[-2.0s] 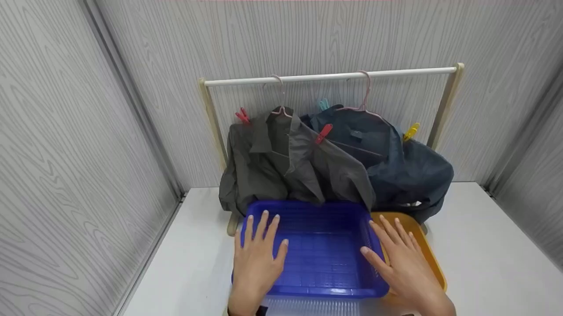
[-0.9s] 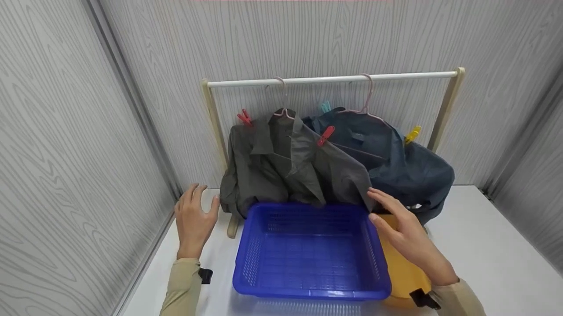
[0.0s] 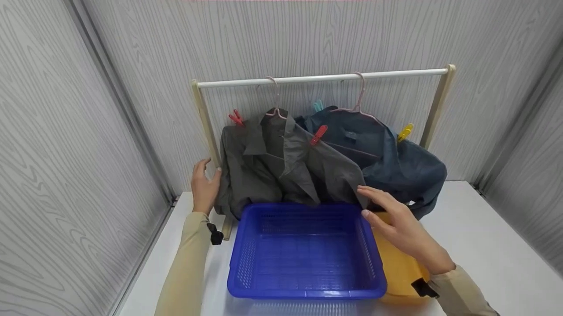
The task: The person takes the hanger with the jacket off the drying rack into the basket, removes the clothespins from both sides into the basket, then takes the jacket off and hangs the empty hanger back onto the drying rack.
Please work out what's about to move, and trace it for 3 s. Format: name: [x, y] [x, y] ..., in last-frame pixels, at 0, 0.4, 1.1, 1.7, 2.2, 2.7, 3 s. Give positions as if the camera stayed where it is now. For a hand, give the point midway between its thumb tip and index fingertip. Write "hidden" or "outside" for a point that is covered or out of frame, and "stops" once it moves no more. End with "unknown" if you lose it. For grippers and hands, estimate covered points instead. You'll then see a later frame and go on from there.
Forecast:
pink wire hanger: [276, 119] [276, 119] [276, 119] [276, 118] [277, 118] [282, 113] [288, 109]
red clothespin: [318, 134] [318, 134] [318, 134] [318, 134] [320, 135] [327, 127] [337, 124]
right hand: [357, 197] [355, 194] [340, 160] [328, 150] [332, 148] [340, 141] [352, 139]

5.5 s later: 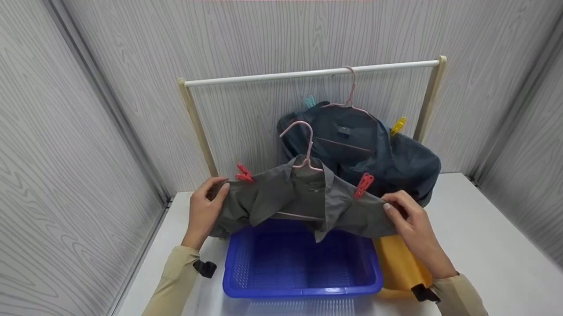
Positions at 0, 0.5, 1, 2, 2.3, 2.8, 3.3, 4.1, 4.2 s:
gray jacket: [302, 202] [302, 216] [302, 225] stops
pink wire hanger: [307, 169] [303, 186] [300, 202] [297, 206] stops
red clothespin: [363, 185] [357, 197] [355, 210] [352, 213] [351, 213] [351, 215] [350, 215] [359, 215] [361, 214]
red clothespin: [244, 174] [245, 194] [246, 213] [245, 218] [244, 220] stops
left hand: [225, 178] [227, 201] [229, 222] [240, 215] [237, 222] stops
right hand: [379, 198] [373, 207] [373, 218] [370, 219] [371, 220] [361, 210] [353, 205] [361, 207] [364, 206]

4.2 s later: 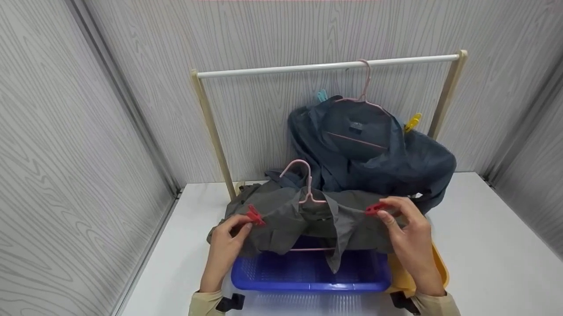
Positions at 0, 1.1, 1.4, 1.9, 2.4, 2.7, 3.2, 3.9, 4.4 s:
pink wire hanger: [310, 203] [310, 202] [309, 202] [309, 202] [310, 201] [310, 184] [311, 201] [312, 201] [312, 186]
red clothespin: [375, 210] [427, 216] [405, 255] stops
red clothespin: [255, 216] [255, 215] [256, 215] [255, 215] [255, 216] [255, 216] [253, 217] [256, 216] [269, 202]
right hand: [376, 202] [418, 210] [420, 207] [391, 207] [318, 202] [265, 204] [245, 214] [249, 212] [262, 199]

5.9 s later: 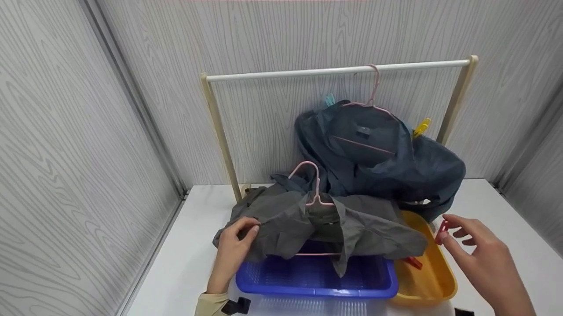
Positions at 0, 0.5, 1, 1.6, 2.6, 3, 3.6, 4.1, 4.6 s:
pink wire hanger: [317, 205] [318, 205] [318, 205] [318, 204] [320, 204] [316, 200] [314, 208] [317, 213] [330, 219]
red clothespin: [442, 232] [446, 235] [411, 283] stops
left hand: [256, 221] [257, 222] [258, 221] [257, 221] [251, 226] [251, 220] [265, 219] [273, 221] [281, 226]
right hand: [436, 220] [439, 225] [435, 225] [391, 216] [390, 222] [389, 220] [377, 224] [371, 222] [339, 229]

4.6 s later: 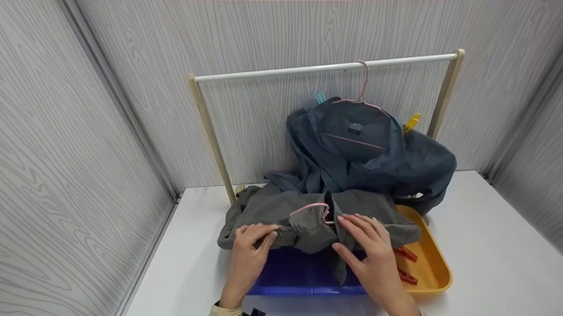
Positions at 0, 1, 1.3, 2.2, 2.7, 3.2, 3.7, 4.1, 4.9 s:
gray jacket: [312, 221] [314, 223] [316, 222] [315, 231] [314, 233] [313, 231] [312, 228] [308, 227] [313, 229]
pink wire hanger: [325, 217] [321, 198] [323, 191] [324, 197] [322, 198] [323, 193] [317, 191] stops
left hand: [276, 225] [250, 215] [249, 217] [254, 223] [251, 222] [246, 220] [233, 218] [228, 217] [242, 217]
right hand: [334, 226] [381, 212] [385, 211] [377, 220] [374, 223] [366, 217] [377, 217] stops

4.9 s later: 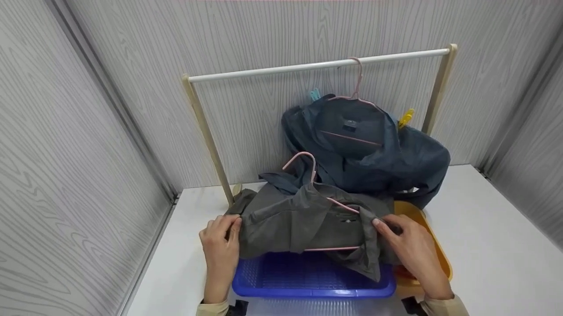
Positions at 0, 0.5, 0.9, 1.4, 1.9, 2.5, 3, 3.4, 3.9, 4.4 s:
gray jacket: [310, 226] [308, 229] [307, 228] [314, 223] [314, 218] [316, 221] [319, 219] [318, 218] [317, 219] [314, 215]
pink wire hanger: [312, 189] [311, 195] [307, 195] [303, 198] [299, 194] [304, 197] [310, 209] [304, 203] [297, 201] [290, 198]
left hand: [239, 216] [253, 218] [250, 218] [244, 219] [243, 218] [247, 219] [250, 221] [245, 220] [240, 218] [235, 216]
right hand: [372, 216] [363, 218] [366, 217] [393, 206] [392, 204] [396, 204] [407, 204] [406, 203] [402, 206] [401, 204]

